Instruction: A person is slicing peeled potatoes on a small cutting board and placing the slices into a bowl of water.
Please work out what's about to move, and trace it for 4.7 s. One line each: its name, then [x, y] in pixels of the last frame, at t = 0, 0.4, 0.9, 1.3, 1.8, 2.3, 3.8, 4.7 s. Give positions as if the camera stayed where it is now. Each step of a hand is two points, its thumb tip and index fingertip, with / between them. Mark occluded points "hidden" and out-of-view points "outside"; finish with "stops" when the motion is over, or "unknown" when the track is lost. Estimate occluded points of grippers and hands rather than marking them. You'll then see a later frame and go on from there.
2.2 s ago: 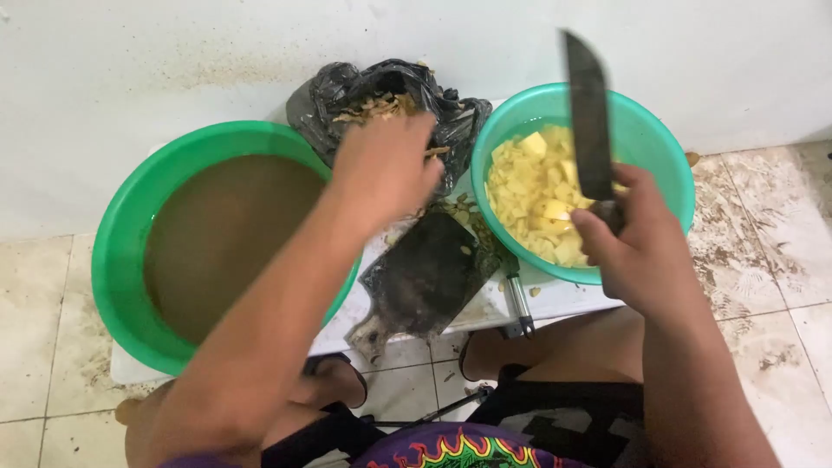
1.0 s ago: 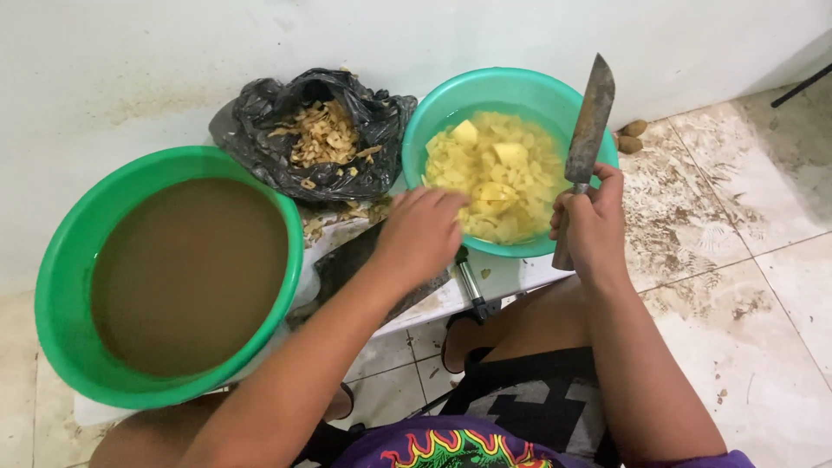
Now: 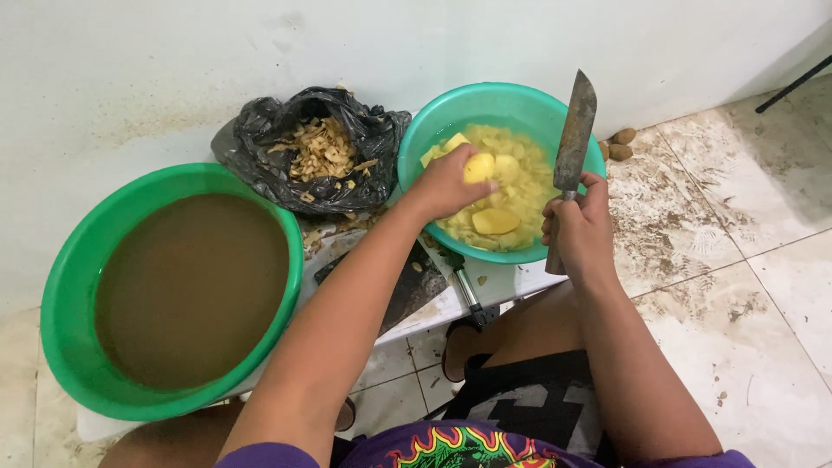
large kitchen knife: [569, 164] [568, 163] [565, 159] [567, 162] [567, 167] [429, 261] [399, 304] [394, 302]
oval peeled potato with dark specks: [478, 168] [484, 196] [478, 203] stops
peeled yellow potato chunk: [456, 142] [456, 142] [471, 158] [471, 143] [441, 164] [362, 281] [369, 281] [370, 280]
left hand: [495, 186]/[482, 157] [494, 205]/[492, 182] [471, 177]/[469, 155] [482, 166]/[482, 136] [455, 180]/[446, 144] [373, 292]/[361, 269] stops
right hand: [561, 204]/[571, 176] [559, 204]/[568, 176] [556, 198]/[564, 173] [557, 199]/[566, 173] [556, 213]/[570, 183] [447, 315]/[449, 277] [420, 349]/[424, 315] [413, 348]/[431, 340]

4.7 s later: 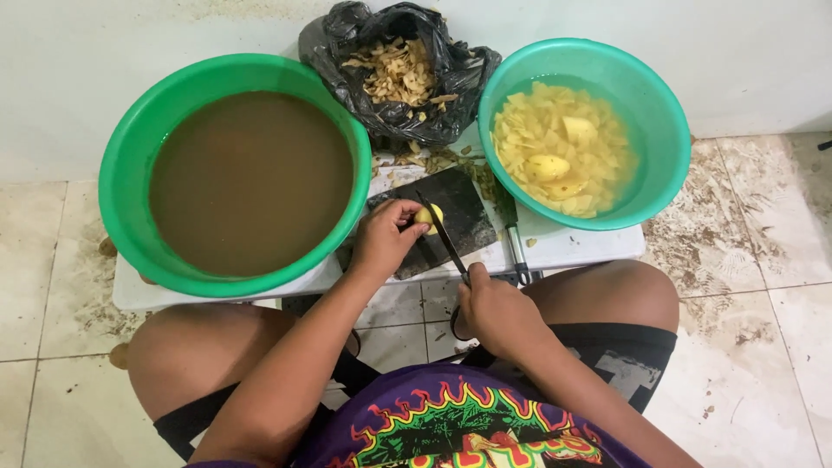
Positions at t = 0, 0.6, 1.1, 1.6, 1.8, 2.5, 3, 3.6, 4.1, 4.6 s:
peeled yellow potato chunk: [428, 217] [429, 216] [409, 214] [412, 214] [414, 214] [415, 215] [411, 215] [410, 229] [401, 232] [410, 227]
left hand: [426, 228]/[418, 209] [432, 234]/[418, 210] [396, 224]/[406, 211] [422, 233]/[412, 209] [418, 233]/[410, 210] [415, 234]/[407, 212] [415, 231]/[408, 211] [404, 234]/[414, 225] [399, 244]/[400, 232] [409, 235]/[409, 231]
right hand: [460, 290]/[475, 288] [463, 291]/[477, 287] [471, 296]/[476, 277] [457, 290]/[462, 270] [456, 292]/[460, 272] [450, 293]/[456, 276] [444, 293]/[454, 280] [456, 292]/[459, 283] [463, 299]/[470, 283] [458, 304]/[462, 285]

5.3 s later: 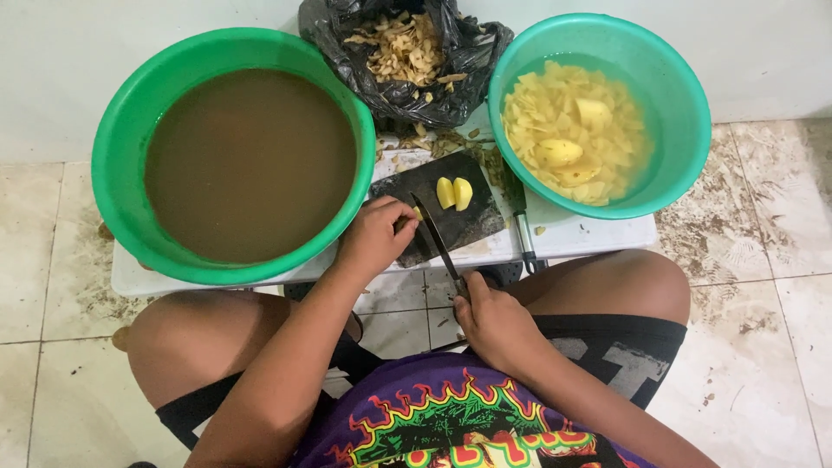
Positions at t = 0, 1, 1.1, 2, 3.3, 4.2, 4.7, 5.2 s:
right hand: [459, 301]/[465, 290] [468, 308]/[471, 292] [466, 311]/[470, 294] stops

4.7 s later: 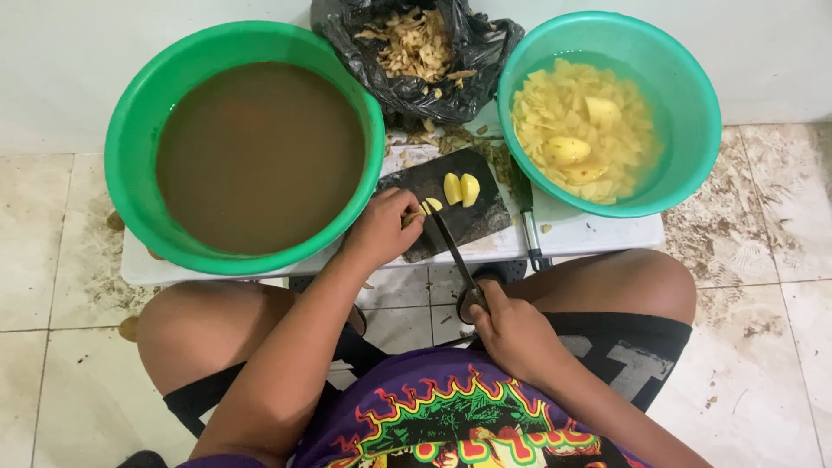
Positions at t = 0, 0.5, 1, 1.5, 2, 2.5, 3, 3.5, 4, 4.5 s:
left hand: [417, 218]/[411, 220] [417, 219]/[413, 219] [417, 218]/[411, 220] [419, 220]/[424, 209] [422, 220]/[427, 208] [411, 222]/[409, 219] [412, 222]/[409, 220] [414, 225]/[411, 219] [418, 221]/[426, 208] [417, 223]/[417, 211]

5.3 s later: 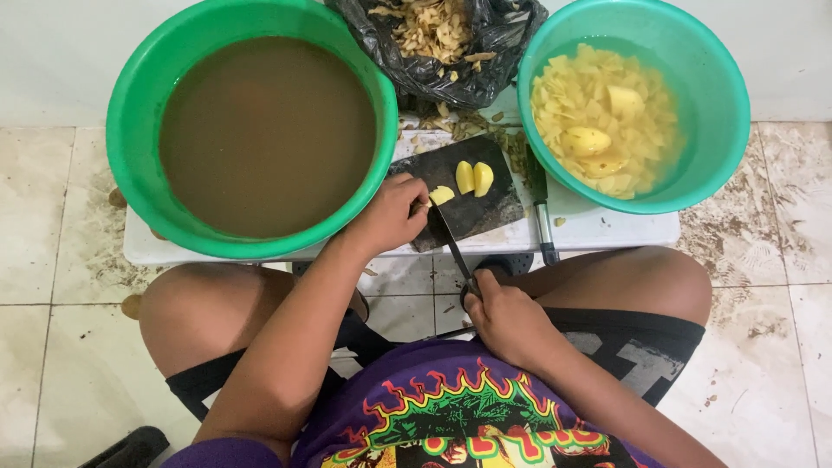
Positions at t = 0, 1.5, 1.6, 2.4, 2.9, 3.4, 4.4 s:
right hand: [471, 302]/[476, 285] [480, 307]/[488, 299] [478, 308]/[488, 300] [469, 299]/[476, 286] [488, 311]/[495, 295] [483, 301]/[486, 285] [487, 311]/[488, 277]

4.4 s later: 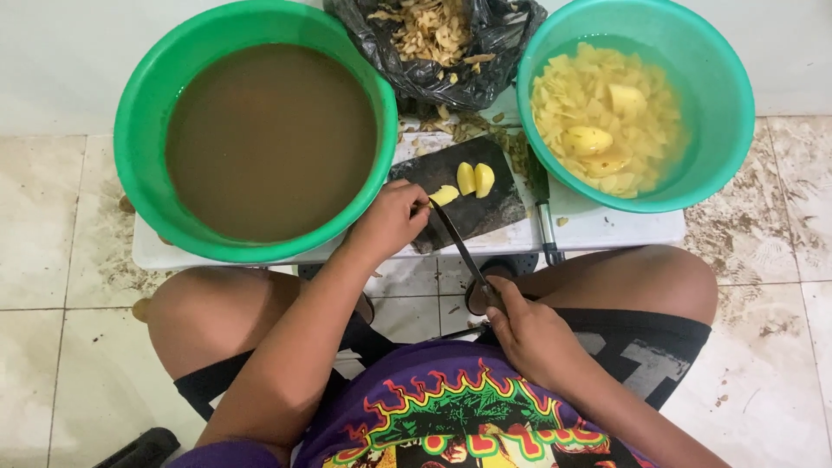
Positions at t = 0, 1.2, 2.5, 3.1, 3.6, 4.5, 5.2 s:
left hand: [424, 209]/[422, 211] [428, 210]/[435, 200] [423, 209]/[421, 212] [424, 211]/[433, 201] [421, 212]/[422, 204] [421, 212]/[419, 215] [423, 212]/[430, 204]

